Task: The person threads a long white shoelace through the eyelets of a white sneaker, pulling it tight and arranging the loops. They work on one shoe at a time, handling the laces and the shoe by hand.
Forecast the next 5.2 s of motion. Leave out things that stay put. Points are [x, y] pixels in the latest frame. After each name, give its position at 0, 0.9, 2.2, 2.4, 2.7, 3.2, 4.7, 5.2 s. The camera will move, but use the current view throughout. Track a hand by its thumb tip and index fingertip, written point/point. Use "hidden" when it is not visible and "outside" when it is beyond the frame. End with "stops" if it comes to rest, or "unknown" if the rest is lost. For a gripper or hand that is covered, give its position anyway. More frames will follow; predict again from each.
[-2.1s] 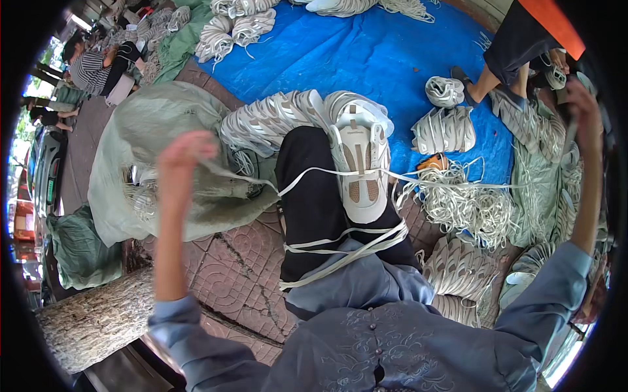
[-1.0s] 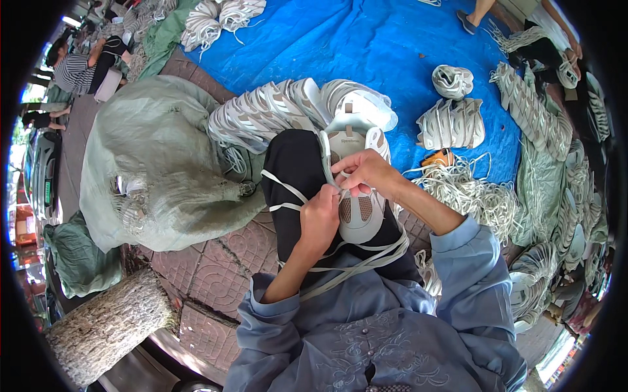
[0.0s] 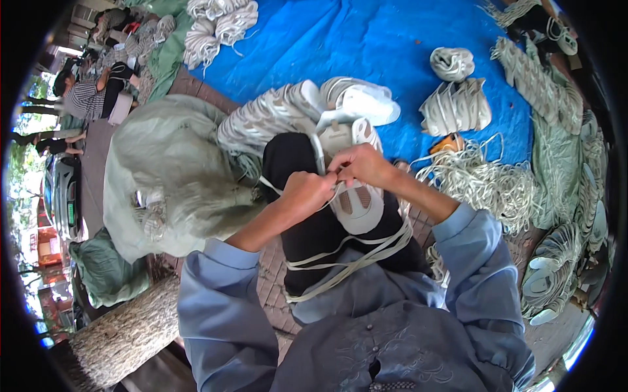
white and beige sneaker upper: [350, 178] [350, 162] [354, 172] [354, 171] [353, 172] [357, 173] stops
long white shoelace: [339, 185] [346, 181] [363, 189] [366, 183] [367, 183] [368, 186] [365, 183] [359, 185]
left hand: [330, 190]/[328, 182] [342, 189]/[336, 188] [359, 168]/[354, 170] [360, 170]/[356, 170] [363, 175]/[360, 175] [364, 180]/[364, 176] [361, 172]/[368, 167] [359, 174]/[358, 176]
right hand: [342, 176]/[333, 172] [352, 179]/[354, 176] [375, 197]/[373, 192] [379, 190]/[379, 187] [375, 188]/[377, 187] [376, 189]/[378, 191] [379, 185]/[382, 181] [377, 190]/[383, 186]

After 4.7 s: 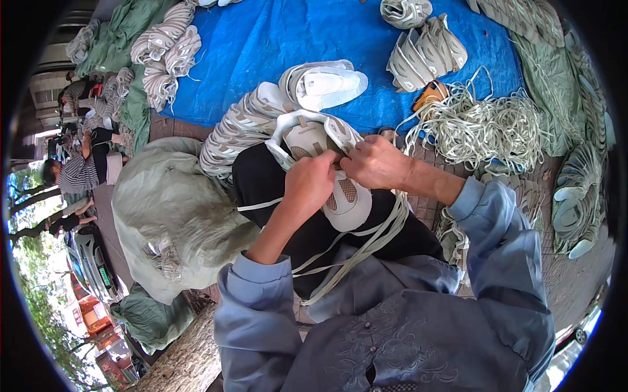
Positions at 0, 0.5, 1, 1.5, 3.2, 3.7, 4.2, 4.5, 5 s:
white and beige sneaker upper: [329, 169] [329, 170] [329, 167] [324, 167] [320, 162] [314, 174] [314, 174] [323, 172] [326, 165]
long white shoelace: [339, 174] [333, 179] [334, 177] [327, 170] [296, 181] [297, 180] [299, 179] [319, 177] [321, 177]
left hand: [330, 165]/[337, 156] [331, 166]/[332, 168] [339, 166]/[334, 167] [315, 162]/[319, 161] [55, 134]/[60, 126] unknown
right hand: [354, 172]/[356, 167] [352, 178]/[357, 173] [352, 172]/[353, 166] [336, 173]/[333, 167] [335, 200]/[322, 183] [282, 161]/[256, 125] [270, 112]/[268, 119] [275, 111]/[274, 120] [277, 115]/[277, 121]

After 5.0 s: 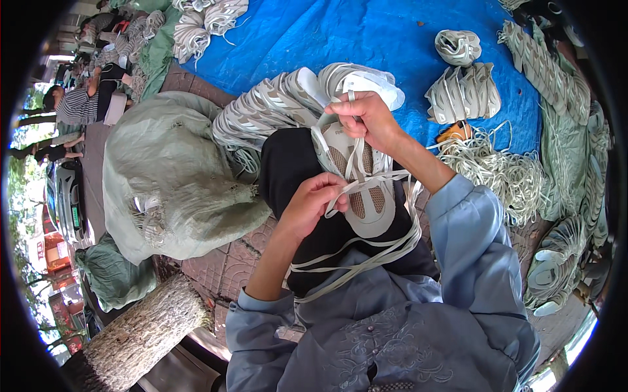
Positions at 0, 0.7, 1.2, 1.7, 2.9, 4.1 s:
long white shoelace: [357, 181] [357, 178] [354, 179] [355, 177] [362, 131] [348, 184]
left hand: [340, 187]/[346, 188] [341, 198]/[342, 194] [335, 204]/[334, 200] [334, 181]/[335, 178] [377, 159]/[380, 149] [308, 184]/[308, 184]
right hand: [335, 106]/[330, 112] [399, 28]/[388, 36] outside/[323, 9] [312, 16]/[311, 30] [293, 27]/[301, 40] [277, 24]/[282, 40]

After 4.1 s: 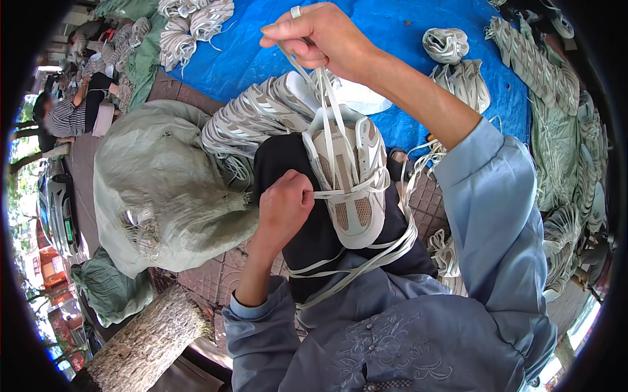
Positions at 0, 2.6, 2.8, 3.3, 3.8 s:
long white shoelace: [344, 190] [331, 184] [348, 180] [350, 180] [342, 179]
left hand: [302, 191]/[303, 191] [134, 152]/[143, 147] [132, 172]/[139, 171] [308, 171]/[312, 162] [321, 183]/[330, 171]

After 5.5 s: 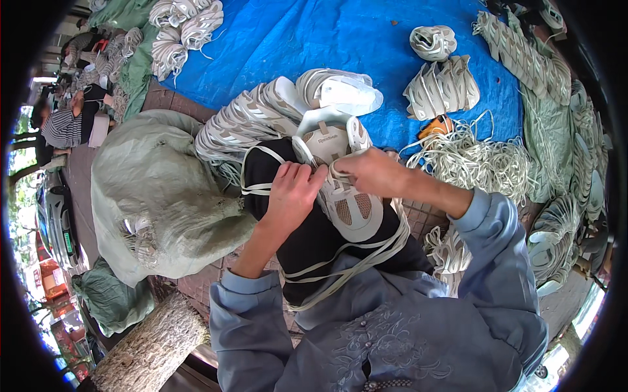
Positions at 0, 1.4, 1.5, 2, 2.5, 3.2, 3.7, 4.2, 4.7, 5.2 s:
long white shoelace: [335, 179] [344, 177] [345, 180] [361, 167] [332, 198] [337, 197] [346, 193] [339, 187] [326, 192] [332, 195]
left hand: [310, 182]/[321, 168] [105, 206]/[114, 199] [86, 220]/[93, 213] [85, 280]/[91, 276] [92, 313]/[93, 308] [328, 162]/[346, 158] [348, 161]/[364, 162] [212, 196]/[215, 187] [318, 192]/[318, 189] [325, 199]/[322, 187]

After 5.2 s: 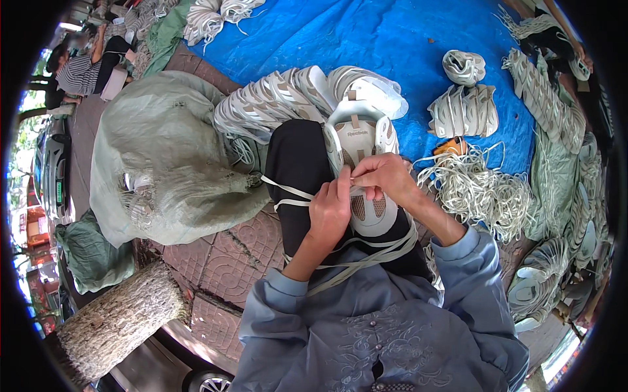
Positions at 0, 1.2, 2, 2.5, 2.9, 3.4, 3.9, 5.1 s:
long white shoelace: [355, 185] [362, 192] [374, 190] [377, 190] [380, 184] [379, 185] [374, 180] [367, 172]
left hand: [344, 188]/[345, 176] [339, 181]/[333, 183] [367, 173]/[364, 173] [372, 174]/[374, 175] [373, 175]/[375, 177] [371, 173]/[368, 178] [323, 122]/[326, 119] [337, 191]/[339, 182]
right hand: [358, 179]/[356, 181] [393, 174]/[390, 166] [382, 184]/[385, 181] [384, 187]/[386, 183] [386, 181]/[388, 156] [388, 183]/[377, 157] [383, 179]/[375, 157] [393, 167]/[384, 157]

